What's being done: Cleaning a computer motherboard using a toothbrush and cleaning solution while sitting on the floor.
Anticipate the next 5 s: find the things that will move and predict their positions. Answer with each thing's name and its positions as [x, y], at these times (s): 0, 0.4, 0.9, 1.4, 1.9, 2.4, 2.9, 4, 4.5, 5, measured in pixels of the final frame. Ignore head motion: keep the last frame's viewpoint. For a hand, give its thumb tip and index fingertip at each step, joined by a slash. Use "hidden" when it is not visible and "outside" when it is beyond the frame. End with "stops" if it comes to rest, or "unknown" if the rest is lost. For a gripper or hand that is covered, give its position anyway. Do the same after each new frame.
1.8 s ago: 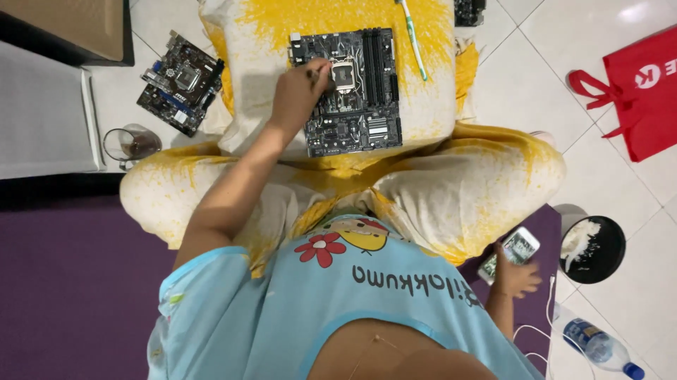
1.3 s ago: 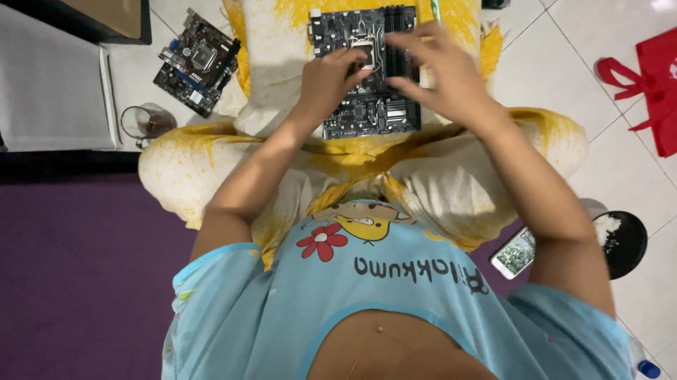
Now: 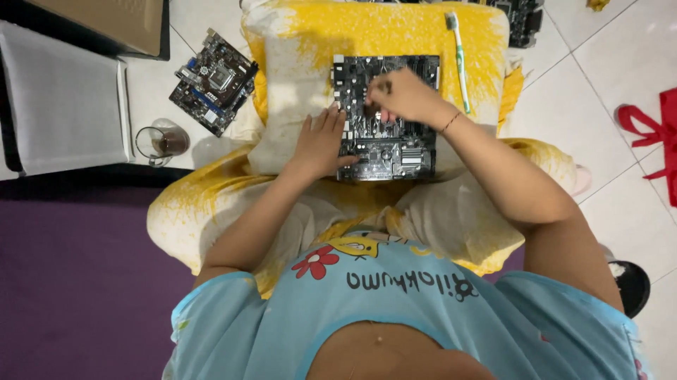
small brush with olive-brown handle: [382, 89] [382, 102] [388, 100] [396, 81] [413, 63] [402, 81] [399, 83] [382, 99] [374, 107] [372, 111]
left hand: [357, 159]/[342, 111] [355, 164]/[344, 115] [355, 166]/[342, 113] [355, 165]/[342, 112] [355, 164]/[342, 111] [355, 165]/[344, 111] [356, 164]/[344, 111] [355, 164]/[344, 111] [354, 166]/[345, 113] [348, 144]/[344, 120]
right hand: [371, 90]/[365, 105] [367, 111]/[368, 117] [377, 103]/[377, 116] [384, 85]/[379, 88] [405, 63]/[403, 69] [390, 86]/[393, 95] [389, 88]/[387, 93] [372, 100]/[374, 118] [362, 113]/[361, 114] [363, 116]/[368, 125]

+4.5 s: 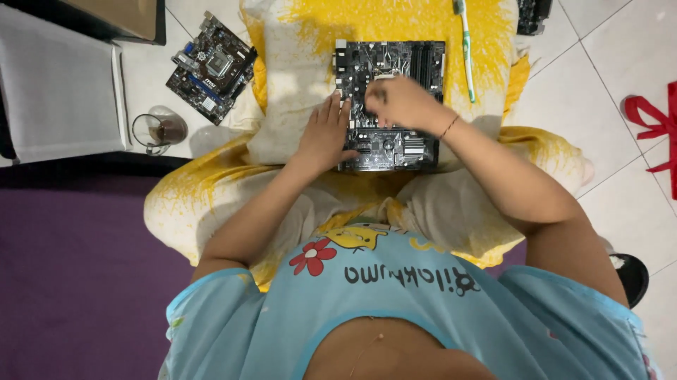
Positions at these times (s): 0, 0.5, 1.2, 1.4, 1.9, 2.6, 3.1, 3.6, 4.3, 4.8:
small brush with olive-brown handle: [378, 96] [376, 100] [390, 66] [372, 98] [361, 114] [359, 119] [370, 95] [398, 53] [382, 89] [385, 95]
left hand: [356, 157]/[347, 102] [350, 134]/[346, 110] [356, 124]/[345, 112] [357, 126]/[338, 112] [354, 117]/[333, 113] [353, 138]/[334, 111] [354, 138]/[337, 112] [361, 136]/[334, 97] [359, 121]/[335, 101] [359, 124]/[335, 108]
right hand: [366, 102]/[364, 103] [366, 105]/[371, 114] [378, 62]/[373, 81] [363, 98]/[363, 106] [354, 118]/[360, 122] [353, 123]/[356, 122] [365, 99]/[366, 97] [392, 44]/[386, 50] [377, 88]/[376, 95] [378, 96]/[381, 102]

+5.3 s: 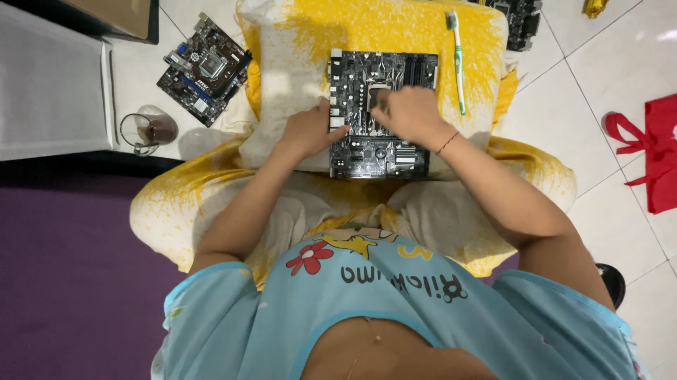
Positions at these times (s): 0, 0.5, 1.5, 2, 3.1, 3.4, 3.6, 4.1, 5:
small brush with olive-brown handle: [382, 104] [402, 94] [412, 100] [402, 110] [392, 105] [402, 96] [383, 122] [391, 110] [382, 125]
right hand: [373, 104]/[387, 120] [393, 95]/[394, 104] [400, 102]/[397, 105] [388, 122]/[394, 129] [383, 111]/[390, 115] [391, 96]/[398, 101] [373, 126]/[379, 129] [382, 117]/[391, 122] [374, 135]/[394, 139]

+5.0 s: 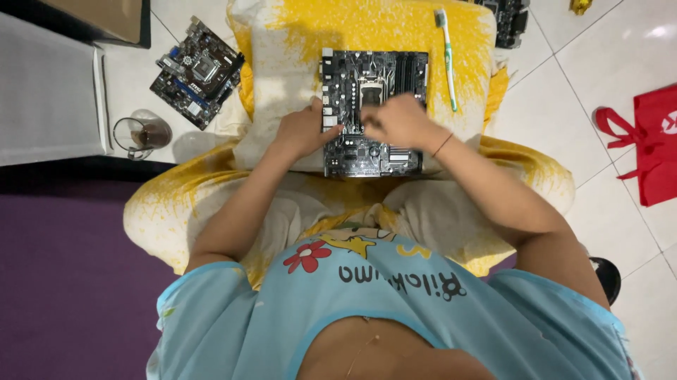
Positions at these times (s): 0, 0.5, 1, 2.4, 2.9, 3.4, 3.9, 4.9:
small brush with olive-brown handle: [373, 121] [374, 131] [380, 123] [386, 116] [389, 111] [377, 124] [373, 134] [389, 111]
right hand: [366, 132]/[386, 135] [365, 133]/[359, 133] [373, 129]/[374, 129] [367, 124]/[373, 128] [369, 119]/[374, 123] [358, 127]/[366, 129] [358, 136]/[364, 141] [371, 119]/[381, 132]

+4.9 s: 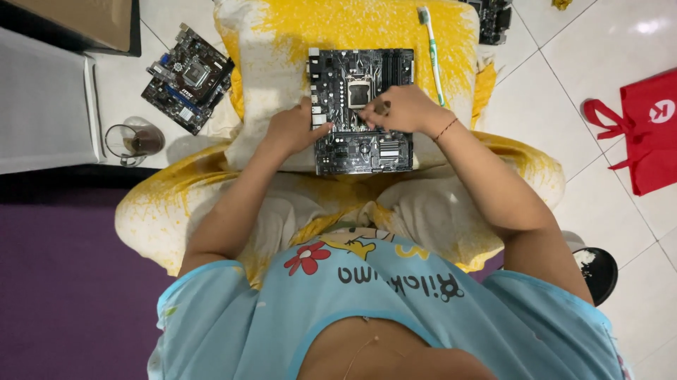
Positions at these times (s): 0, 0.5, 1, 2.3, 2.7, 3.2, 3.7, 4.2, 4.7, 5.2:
small brush with olive-brown handle: [380, 108] [377, 109] [367, 114] [354, 104] [373, 122] [374, 101] [379, 96] [369, 121] [369, 118] [357, 130]
left hand: [334, 128]/[308, 107] [337, 124]/[309, 112] [336, 117]/[309, 117] [327, 97]/[306, 94] [330, 109]/[306, 104] [332, 110]/[304, 76] stops
right hand: [363, 116]/[373, 129] [361, 119]/[367, 130] [346, 117]/[357, 130] [339, 95]/[342, 116] [358, 110]/[358, 119] [356, 103]/[366, 110] [360, 101]/[365, 103] [350, 124]/[345, 122] [350, 119]/[344, 122] [340, 123]/[334, 125]

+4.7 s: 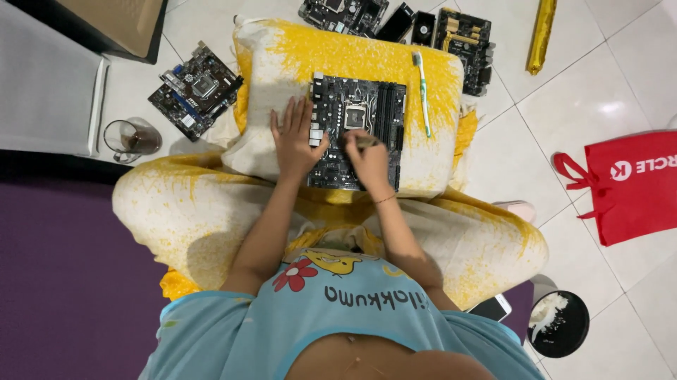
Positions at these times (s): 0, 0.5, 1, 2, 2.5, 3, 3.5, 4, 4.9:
small brush with olive-brown handle: [365, 140] [353, 150] [350, 155] [355, 154] [358, 151] [362, 148] [370, 143] [366, 133] [350, 150]
right hand: [348, 140]/[342, 142] [339, 142]/[333, 143] [336, 142]/[336, 148] [341, 136]/[337, 144] [342, 136]/[338, 143] [346, 137]/[342, 142] [348, 135]/[345, 140] [347, 125]/[343, 133] [335, 135]/[338, 149]

